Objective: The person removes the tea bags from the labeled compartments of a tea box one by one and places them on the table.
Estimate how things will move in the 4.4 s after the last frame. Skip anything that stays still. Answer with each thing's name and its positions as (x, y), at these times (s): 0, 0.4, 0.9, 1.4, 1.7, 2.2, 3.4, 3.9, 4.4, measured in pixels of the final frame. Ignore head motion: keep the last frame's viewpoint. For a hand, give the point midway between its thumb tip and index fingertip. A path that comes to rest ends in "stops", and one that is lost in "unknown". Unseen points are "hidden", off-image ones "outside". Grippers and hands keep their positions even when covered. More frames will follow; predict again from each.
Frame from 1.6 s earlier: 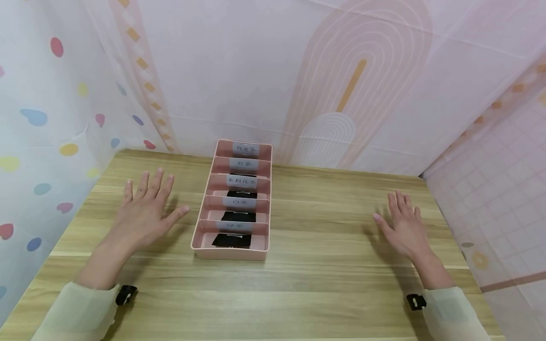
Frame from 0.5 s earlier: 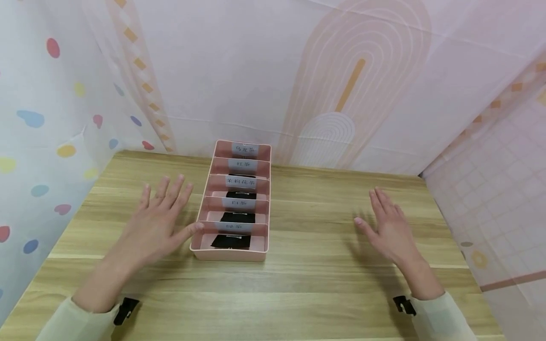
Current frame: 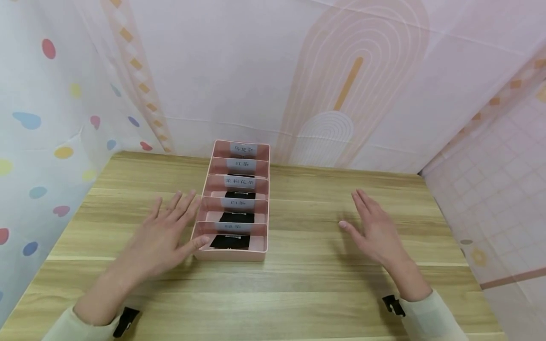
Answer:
green and black tea bag: (230, 242) (230, 242) (230, 242) (230, 242) (230, 242) (230, 242) (227, 244) (231, 244) (244, 223)
left hand: (194, 216) (197, 224) (196, 229) stops
right hand: (334, 206) (320, 209) (303, 212) (282, 218) (263, 226) (232, 243) (226, 250) (228, 243) (241, 217)

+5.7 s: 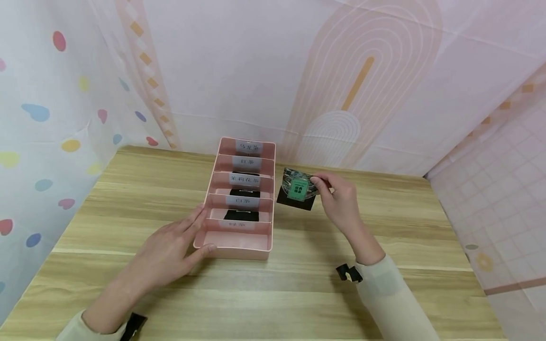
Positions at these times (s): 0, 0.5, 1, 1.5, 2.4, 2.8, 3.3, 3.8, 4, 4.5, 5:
green and black tea bag: (298, 189) (304, 189) (301, 197) (300, 202) (300, 205) stops
right hand: (299, 179) (302, 178) (298, 185) (296, 190) (296, 191) (300, 188) (301, 181) (301, 182) (299, 183) (285, 189) (267, 198)

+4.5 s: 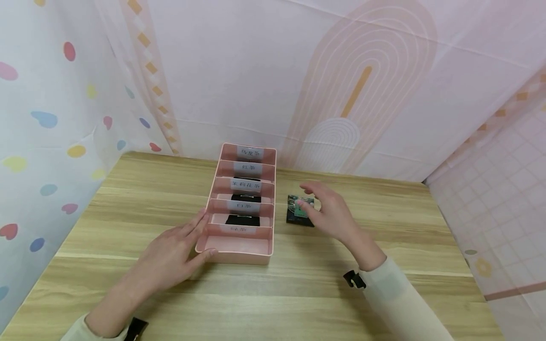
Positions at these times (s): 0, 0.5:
right hand: (286, 193) (268, 202)

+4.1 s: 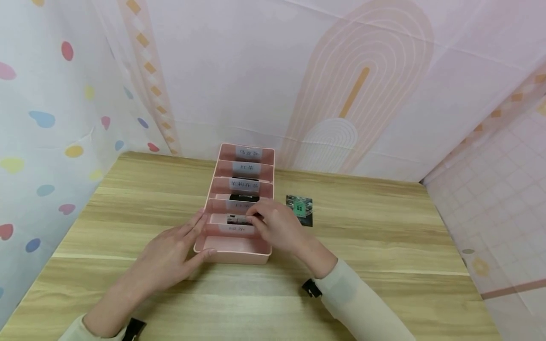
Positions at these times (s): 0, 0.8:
white and black tea bag: (241, 220) (259, 205)
right hand: (235, 218) (254, 197)

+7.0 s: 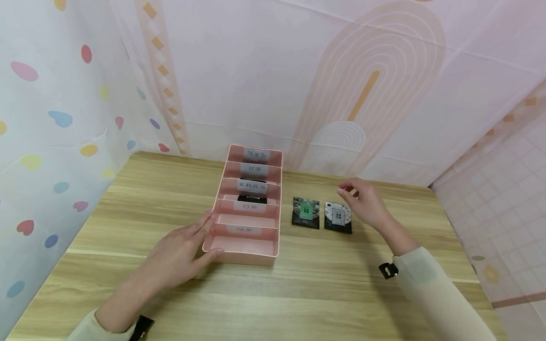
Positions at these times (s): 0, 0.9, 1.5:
right hand: (324, 189) (304, 186) (280, 187)

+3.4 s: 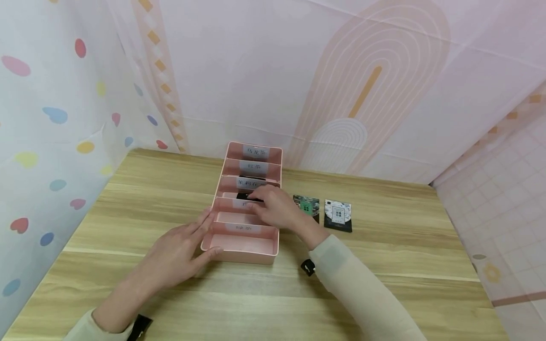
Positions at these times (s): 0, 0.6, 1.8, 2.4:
right hand: (236, 201) (237, 202) (238, 197) (244, 190)

